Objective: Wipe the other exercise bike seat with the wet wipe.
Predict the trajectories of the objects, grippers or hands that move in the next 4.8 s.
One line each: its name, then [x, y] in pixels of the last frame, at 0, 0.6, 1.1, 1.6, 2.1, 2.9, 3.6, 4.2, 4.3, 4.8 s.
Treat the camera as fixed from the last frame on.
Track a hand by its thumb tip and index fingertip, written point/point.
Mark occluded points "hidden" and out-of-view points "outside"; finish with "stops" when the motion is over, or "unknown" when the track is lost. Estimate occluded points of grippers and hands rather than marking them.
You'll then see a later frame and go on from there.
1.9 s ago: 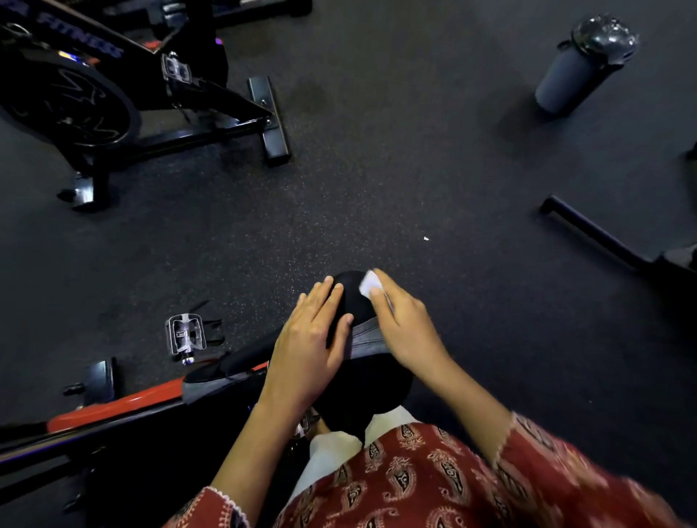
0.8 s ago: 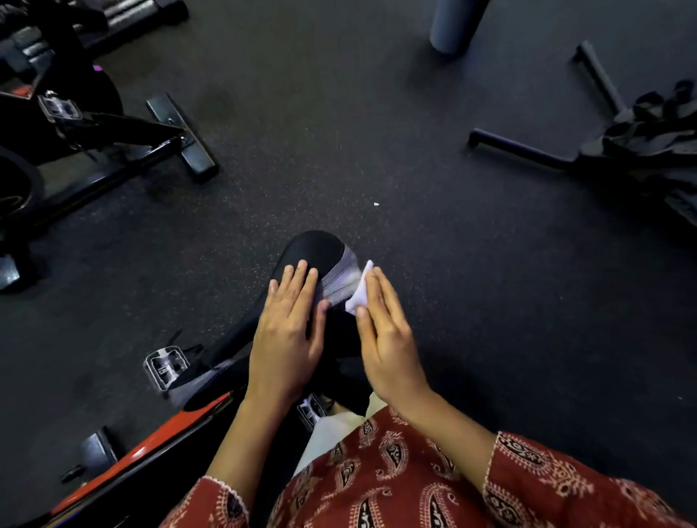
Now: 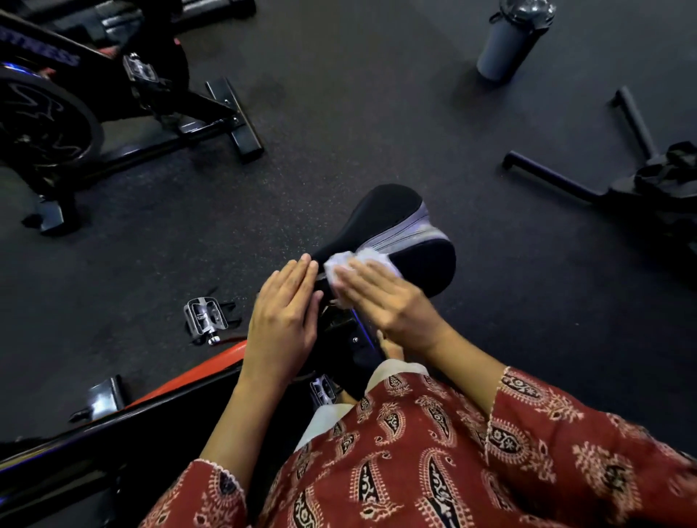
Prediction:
white wet wipe: [359, 265] [419, 270] [387, 264] [398, 209] [385, 207] [404, 220] [283, 270] [349, 268] [357, 267] [391, 265]
left hand: [314, 290]/[308, 262] [315, 290]/[308, 264] [325, 285]/[316, 261] [360, 263]/[342, 240] [361, 261]/[341, 241] [335, 275]/[306, 257] [258, 310]/[247, 301] [238, 318]/[251, 304] [246, 316]/[255, 303] [287, 310]/[260, 297]
right hand: [363, 289]/[342, 270] [418, 292]/[396, 272] [390, 293]/[369, 272] [401, 218]/[396, 188] [374, 239]/[359, 216] [393, 234]/[376, 215] [282, 264]/[300, 271] [366, 295]/[333, 290] [364, 295]/[328, 289] [403, 292]/[372, 274]

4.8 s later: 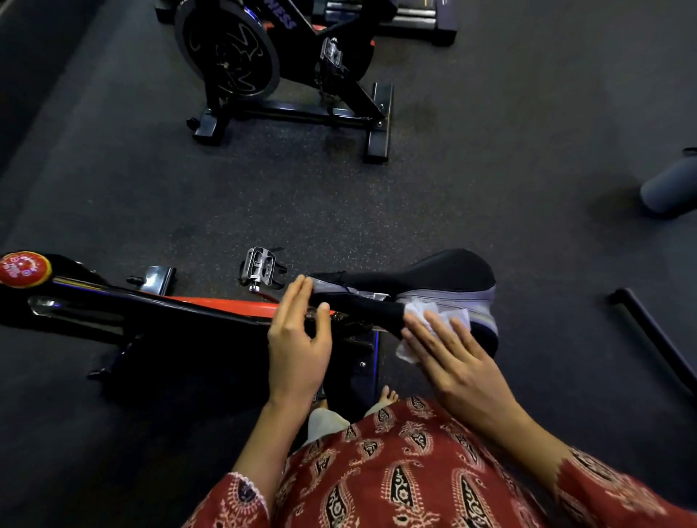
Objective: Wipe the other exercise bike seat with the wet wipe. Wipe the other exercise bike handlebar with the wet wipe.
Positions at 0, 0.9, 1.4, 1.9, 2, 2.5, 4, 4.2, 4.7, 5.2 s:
white wet wipe: [431, 323] [435, 269] [454, 267] [452, 276] [462, 294] [296, 345] hidden hidden outside outside
left hand: [322, 304]/[309, 279] [378, 298]/[370, 273] [390, 299]/[379, 274] [395, 305]/[383, 277] [396, 307]/[383, 279] [204, 379]/[217, 360] unknown
right hand: [428, 353]/[410, 320] [440, 277]/[444, 253] [449, 275]/[459, 253] [443, 293]/[456, 265] [451, 311]/[466, 281] [297, 358]/[276, 339] unknown

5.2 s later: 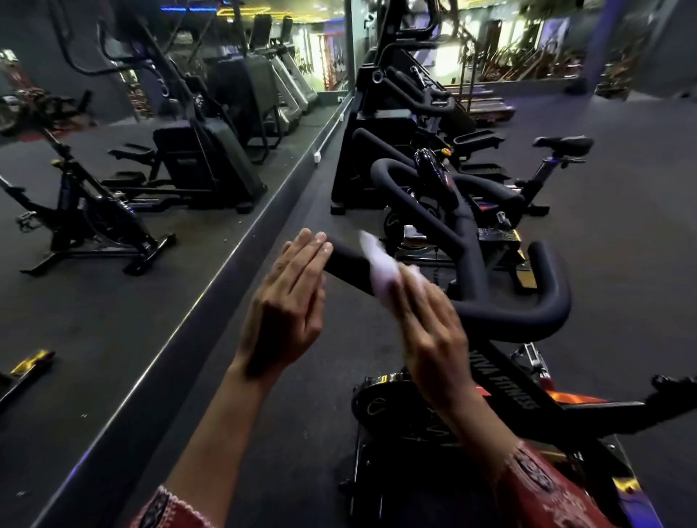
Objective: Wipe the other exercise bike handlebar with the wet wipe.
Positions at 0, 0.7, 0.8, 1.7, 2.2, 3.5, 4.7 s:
white wet wipe: [381, 265] [494, 300] [547, 296] [527, 252] [533, 263] [544, 287] [558, 268]
left hand: [311, 272]/[320, 239] [407, 298]/[406, 272] [433, 306]/[430, 281] [523, 297]/[490, 288] [533, 303]/[492, 288] stops
right hand: [418, 312]/[403, 278] [497, 325]/[497, 294] [528, 321]/[527, 294] [546, 243]/[516, 252] [548, 247]/[523, 262] [550, 283]/[520, 269] [541, 289]/[532, 301]

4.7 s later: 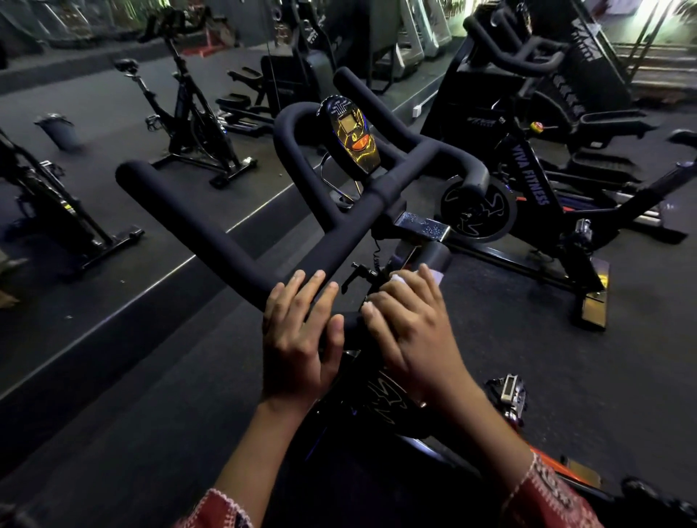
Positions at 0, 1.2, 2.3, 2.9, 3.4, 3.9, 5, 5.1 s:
white wet wipe: [419, 278] [264, 272] [244, 256] [312, 285] [322, 244] [344, 214] [407, 216] [429, 226]
left hand: [332, 305]/[329, 279] [190, 259]/[185, 238] [114, 189]/[123, 168] [245, 257]/[254, 236] [299, 248]/[285, 235] [336, 254]/[318, 240] [403, 220]/[365, 200] [404, 221]/[366, 201]
right hand: [374, 293]/[377, 306] [274, 277]/[263, 246] [203, 279]/[191, 262] [301, 338]/[273, 313] [343, 263]/[293, 249] [370, 242]/[329, 226] [427, 240]/[419, 242] [445, 239]/[437, 249]

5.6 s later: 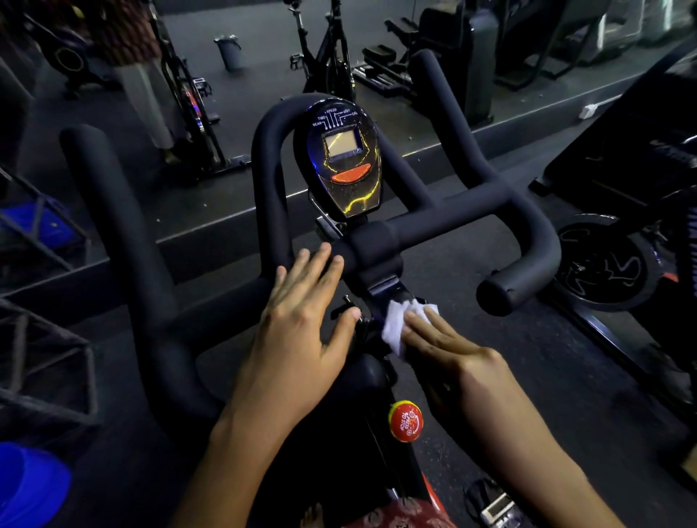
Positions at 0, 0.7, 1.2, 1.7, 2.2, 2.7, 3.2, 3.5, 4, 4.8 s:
white wet wipe: [405, 323] [529, 248] [503, 263] [517, 258] [518, 253] [546, 204] [495, 189] [470, 180] [514, 171] [554, 206]
left hand: [353, 304]/[338, 253] [476, 306]/[457, 275] [501, 279]/[489, 255] [553, 282]/[518, 259] [542, 286]/[525, 252] [512, 240]/[485, 223] [445, 231]/[430, 200] [451, 223]/[435, 194] [447, 227]/[440, 195] [454, 226]/[439, 202]
right hand: [409, 351]/[392, 330] [533, 286]/[520, 251] [487, 295]/[466, 279] [538, 271]/[497, 262] [546, 241]/[504, 247] [580, 194]/[537, 203] [499, 200]/[476, 176] [479, 205]/[448, 187] [502, 192]/[484, 162] [540, 224]/[530, 204]

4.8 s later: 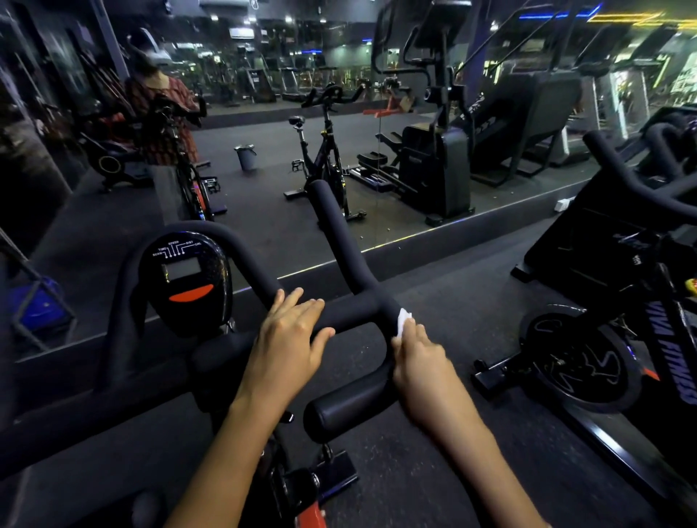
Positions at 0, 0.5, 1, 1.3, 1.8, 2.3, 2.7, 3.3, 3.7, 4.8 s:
white wet wipe: [404, 321] [333, 301] [245, 322] [249, 342] [117, 345] [178, 325] [204, 386] [193, 288] [190, 275] [185, 243]
left hand: [324, 336]/[314, 311] [284, 340]/[279, 295] [190, 379]/[187, 331] [133, 397]/[121, 337] [95, 453]/[90, 396] [127, 429]/[120, 359] [131, 414]/[140, 360] [149, 371]/[137, 312] [151, 300]/[137, 249] [153, 309]/[132, 258]
right hand: [386, 340]/[388, 318] [334, 336]/[331, 286] [231, 388]/[236, 326] [229, 395]/[221, 316] [118, 402]/[100, 377] [191, 384]/[157, 344] [215, 437]/[185, 388] [216, 338]/[204, 279] [193, 296]/[200, 253] [181, 270]/[196, 230]

